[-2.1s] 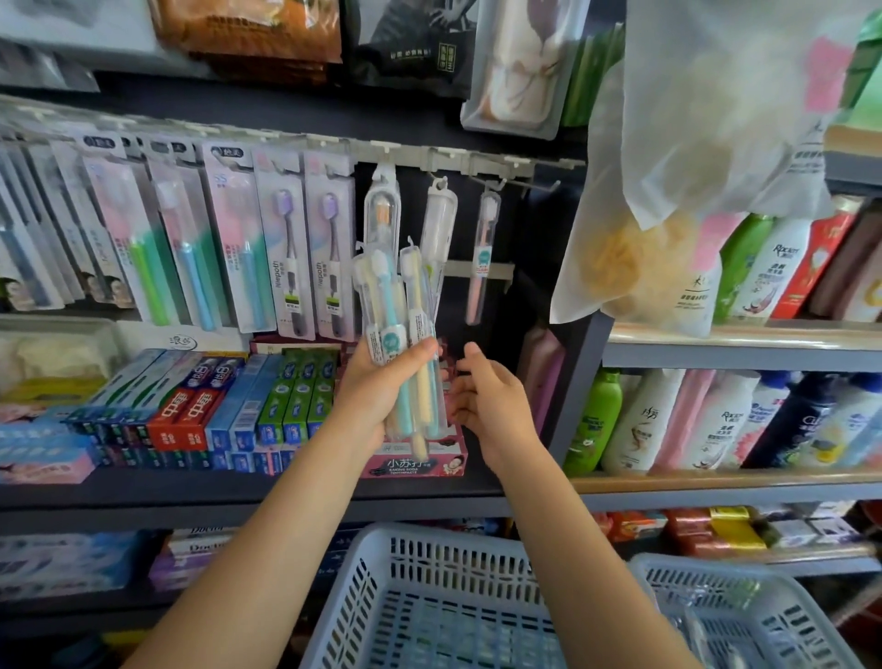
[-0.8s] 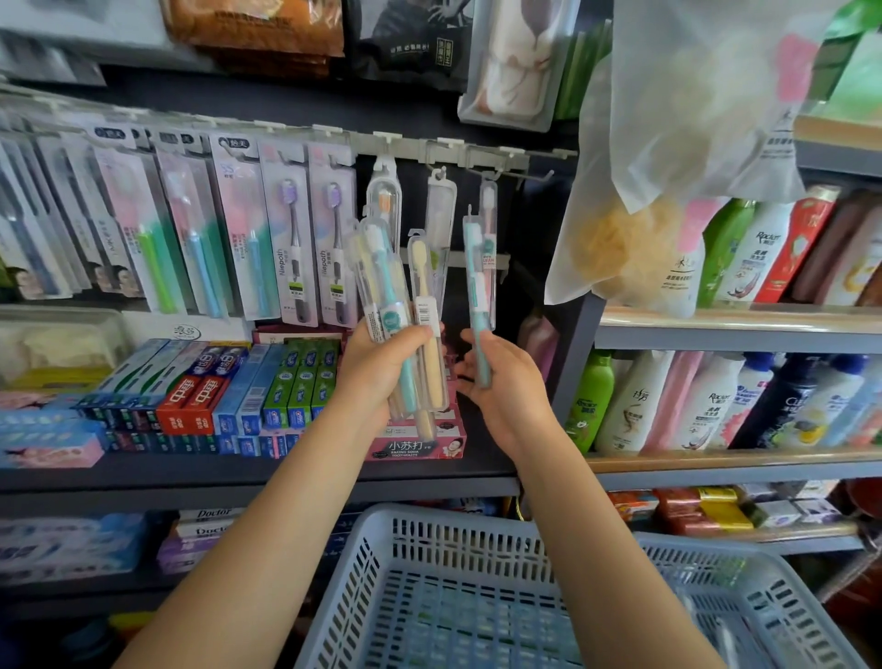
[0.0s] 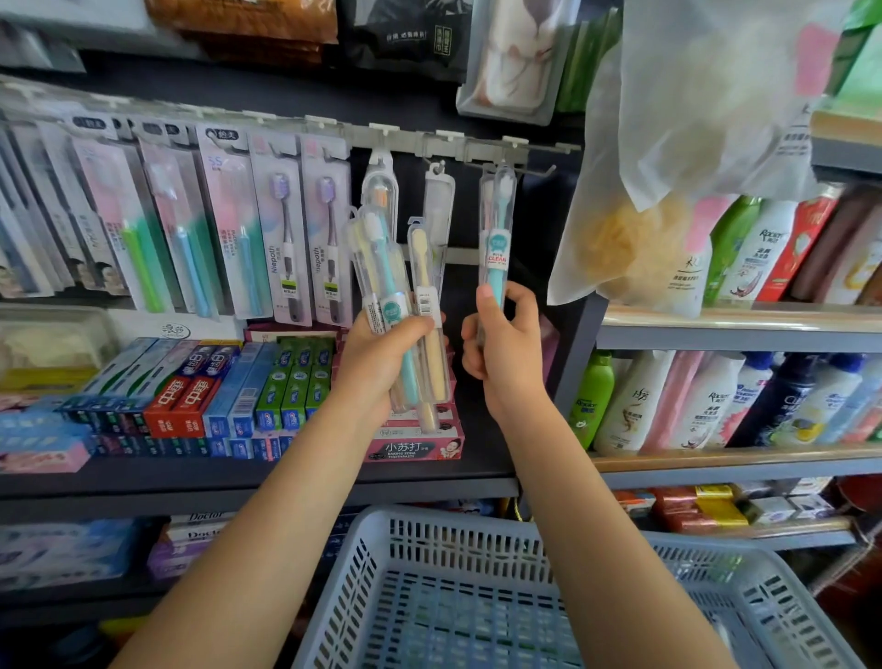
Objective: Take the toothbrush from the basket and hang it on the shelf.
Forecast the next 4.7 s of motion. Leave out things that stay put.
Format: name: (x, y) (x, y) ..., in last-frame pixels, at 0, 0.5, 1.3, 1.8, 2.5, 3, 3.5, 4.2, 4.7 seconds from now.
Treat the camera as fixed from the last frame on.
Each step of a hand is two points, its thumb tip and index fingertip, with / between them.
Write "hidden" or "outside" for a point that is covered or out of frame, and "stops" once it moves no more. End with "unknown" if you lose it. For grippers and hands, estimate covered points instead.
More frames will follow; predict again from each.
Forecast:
yellow toothbrush in clear case: (429, 314) (428, 314) (430, 321) (435, 323) (435, 327) (468, 313) (477, 296) (498, 253) (495, 259)
yellow toothbrush in clear case: (416, 350) (415, 350) (415, 355) (420, 356) (420, 358) (434, 362) (423, 353) (423, 353) (419, 362)
teal toothbrush in clear case: (394, 312) (395, 313) (397, 318) (402, 320) (401, 324) (415, 325) (404, 316) (404, 307) (400, 319)
yellow toothbrush in clear case: (373, 310) (374, 311) (375, 315) (381, 317) (380, 321) (396, 323) (385, 314) (386, 307) (384, 317)
left hand: (431, 321)/(418, 305) (430, 322)/(417, 308) (432, 328)/(419, 313) (437, 327)/(422, 312) (435, 333)/(424, 319) (456, 334)/(444, 319) (442, 325)/(433, 312) (439, 321)/(433, 311) (434, 332)/(430, 325)
right hand: (484, 287)/(487, 288) (489, 282)/(484, 287) (492, 293)/(476, 293) (493, 286)/(477, 287) (473, 333)/(463, 349) (463, 365)/(454, 377) (479, 340)/(457, 345) (492, 291)/(501, 301) (492, 298)/(491, 310)

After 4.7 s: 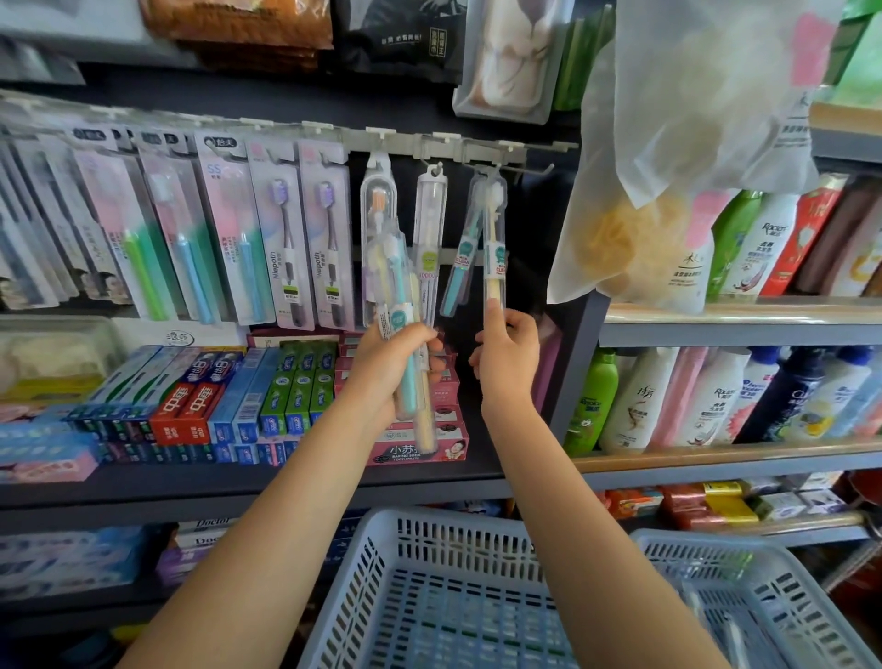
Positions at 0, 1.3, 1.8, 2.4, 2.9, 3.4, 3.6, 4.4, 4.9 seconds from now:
yellow toothbrush in clear case: (495, 259) (475, 253) (475, 253) (475, 253) (475, 253) hidden hidden hidden hidden
yellow toothbrush in clear case: (420, 364) (462, 347) (484, 274) (496, 257) (495, 265) (482, 255) stops
teal toothbrush in clear case: (401, 321) (385, 335) (406, 328) (407, 322) (408, 328) (420, 327) (433, 333) (514, 243) (522, 228)
yellow toothbrush in clear case: (384, 320) (364, 337) (384, 331) (386, 325) (387, 334) (399, 334) (409, 333) (401, 314) (411, 309)
left hand: (435, 334)/(431, 327) (425, 329)/(413, 333) (415, 311)/(420, 321) (413, 305)/(420, 311) (412, 321)/(420, 322) (426, 330)/(430, 325) (437, 334)/(435, 334) (398, 308)/(427, 326) (408, 307)/(432, 327)
right hand: (492, 299)/(492, 310) (455, 348)/(446, 360) (472, 307)/(478, 296) (489, 275)/(489, 272) (491, 316)/(476, 332) (461, 345)/(440, 364) (435, 368)/(428, 380) (509, 288)/(489, 299) (517, 293)/(499, 289)

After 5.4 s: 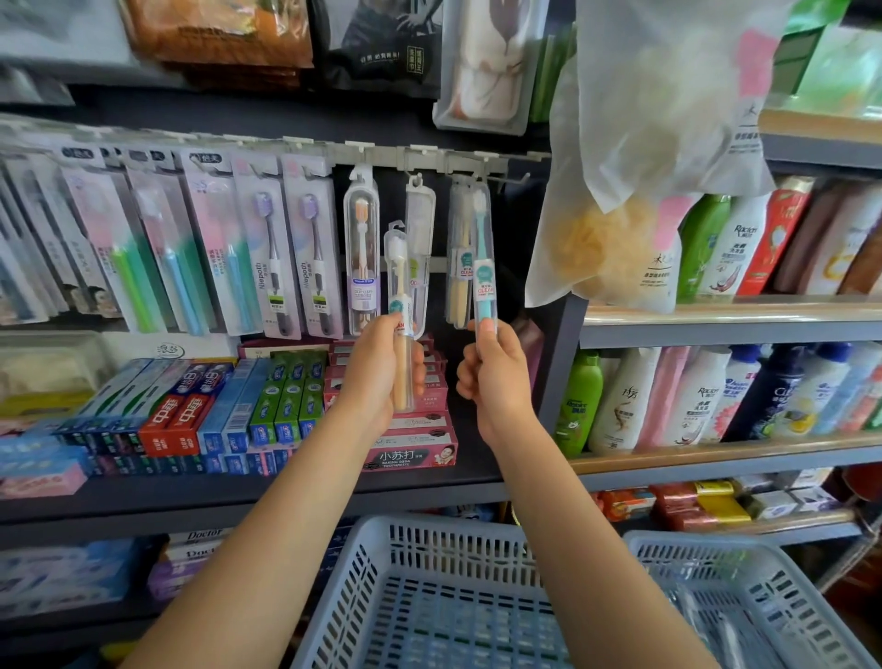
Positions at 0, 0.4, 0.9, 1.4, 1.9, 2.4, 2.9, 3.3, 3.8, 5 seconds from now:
teal toothbrush in clear case: (484, 276) (470, 280) (484, 262) (485, 261) (483, 262) (481, 265) (468, 269) (462, 252) stops
yellow toothbrush in clear case: (400, 317) (400, 317) (400, 317) (405, 316) (403, 319) (404, 319) (412, 324) (447, 300) (471, 263) (464, 264)
left hand: (398, 316)/(419, 331) (397, 314)/(421, 332) (398, 315)/(419, 332) (402, 314)/(421, 335) (399, 318)/(418, 334) (401, 318)/(418, 334) (415, 318)/(422, 326) (453, 303)/(453, 302) (476, 273)/(479, 270) (465, 294)/(463, 300)
right hand: (486, 321)/(465, 325) (480, 313)/(460, 321) (486, 303)/(466, 311) (489, 301)/(468, 308) (485, 311)/(464, 313) (488, 305)/(465, 310) (466, 311)/(445, 337) (449, 330)/(436, 346) (470, 294)/(457, 311) (459, 316)/(447, 324)

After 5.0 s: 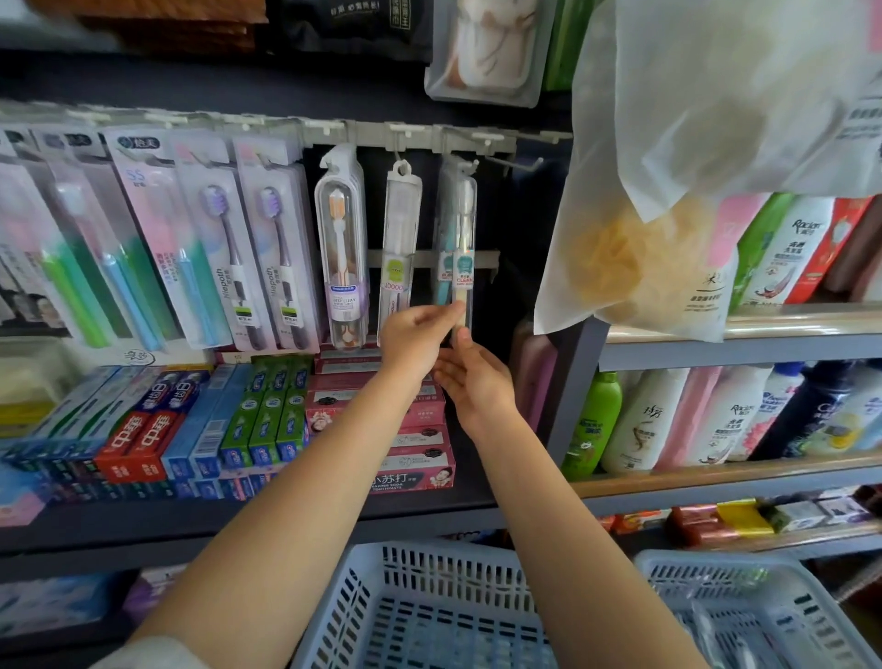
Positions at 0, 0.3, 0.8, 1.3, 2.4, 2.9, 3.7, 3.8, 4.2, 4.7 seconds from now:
white toothbrush in clear case: hidden outside outside outside outside (740, 666) (463, 326) (467, 307) (475, 267) (472, 268)
white toothbrush in clear case: hidden outside outside outside (801, 605) (594, 586) (377, 323) (378, 314) (397, 307) (401, 329)
pink toothbrush in clear case: hidden outside outside outside (801, 639) (596, 659) (352, 410) (354, 397) (379, 378) (385, 393)
left hand: (463, 303)/(461, 310) (460, 459)/(460, 463) (782, 647)/(778, 648) outside/(681, 655) (802, 609)/(808, 601) (605, 579)/(610, 595) (392, 315)/(395, 322) (393, 305)/(394, 308) (410, 295)/(414, 304) (415, 321)/(414, 324)
right hand: (456, 328)/(442, 338) (487, 473)/(489, 472) outside outside (811, 580)/(794, 597) (653, 586)/(628, 596) (474, 258)/(456, 286) (474, 247)/(455, 272) (475, 227)/(457, 236) (465, 300)/(447, 332)

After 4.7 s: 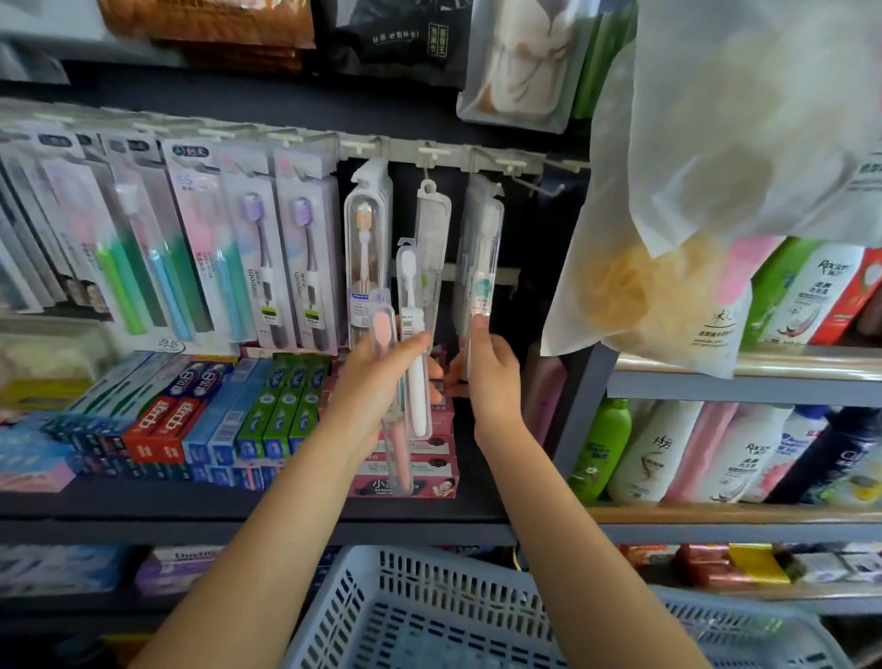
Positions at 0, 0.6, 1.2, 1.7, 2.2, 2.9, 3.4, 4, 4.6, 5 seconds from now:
white toothbrush in clear case: (481, 290) (479, 271) (479, 271) hidden hidden hidden hidden hidden hidden hidden
white toothbrush in clear case: (413, 339) (428, 355) (457, 346) (488, 287) (489, 298) (476, 290) stops
pink toothbrush in clear case: (393, 400) (392, 418) (396, 436) (424, 366) (427, 371) (395, 433) (441, 381) (483, 288) (493, 286) (489, 280)
left hand: (427, 333)/(427, 336) (434, 357)/(435, 355) (456, 384)/(457, 376) (482, 314)/(478, 310) (483, 316)/(478, 314) (409, 337)/(415, 364) (442, 367)/(434, 357) (482, 321)/(485, 307) (487, 311)/(487, 301) (485, 307)/(483, 299)
right hand: (479, 316)/(459, 345) (468, 353)/(455, 367) (443, 340)/(440, 344) (486, 341)/(467, 335) (480, 356)/(468, 354) (412, 419)/(386, 448) (432, 410)/(429, 411) (477, 361)/(452, 372) (477, 353)/(451, 369) (482, 351)/(457, 373)

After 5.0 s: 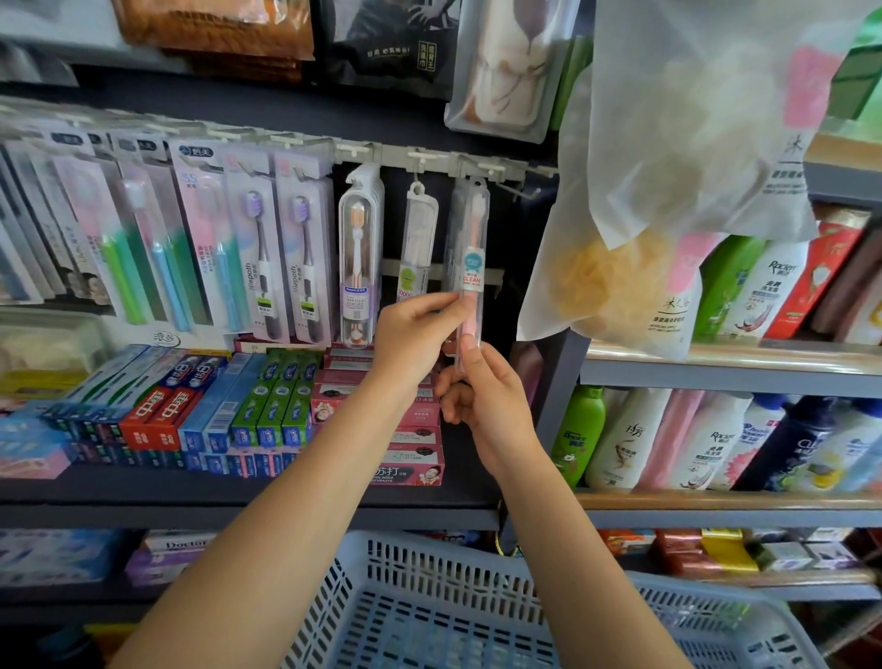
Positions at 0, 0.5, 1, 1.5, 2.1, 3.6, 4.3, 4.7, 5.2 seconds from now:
left hand: (468, 298)/(466, 291) (471, 294)/(472, 294) (464, 301)/(464, 302) (459, 318)/(457, 317) (444, 346)/(437, 353) outside outside outside outside
right hand: (465, 338)/(442, 359) (466, 336)/(441, 354) (459, 335)/(435, 359) (454, 336)/(435, 351) (456, 357)/(442, 369) outside outside outside outside

